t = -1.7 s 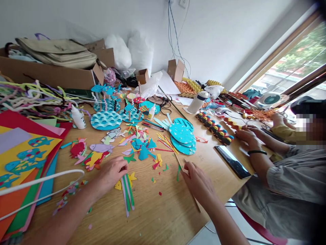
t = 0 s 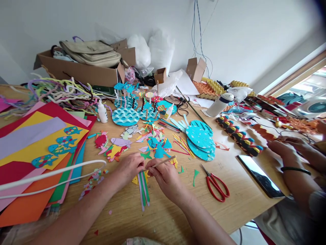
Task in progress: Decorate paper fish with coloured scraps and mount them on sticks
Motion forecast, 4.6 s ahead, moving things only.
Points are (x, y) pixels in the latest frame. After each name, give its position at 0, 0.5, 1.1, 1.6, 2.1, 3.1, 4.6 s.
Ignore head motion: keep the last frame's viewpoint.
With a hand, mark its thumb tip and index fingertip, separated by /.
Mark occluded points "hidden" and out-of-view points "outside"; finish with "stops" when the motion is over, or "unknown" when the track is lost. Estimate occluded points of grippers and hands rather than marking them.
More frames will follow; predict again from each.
thin wooden stick: (162, 162) (170, 187) (172, 180) (173, 185) (177, 187) (176, 193) (189, 195)
right hand: (149, 168)/(146, 172) (152, 183)/(146, 187) (153, 178)/(148, 180) (153, 181)/(148, 185) (155, 185)/(149, 189) (154, 185)/(147, 188) (163, 186)/(158, 191)

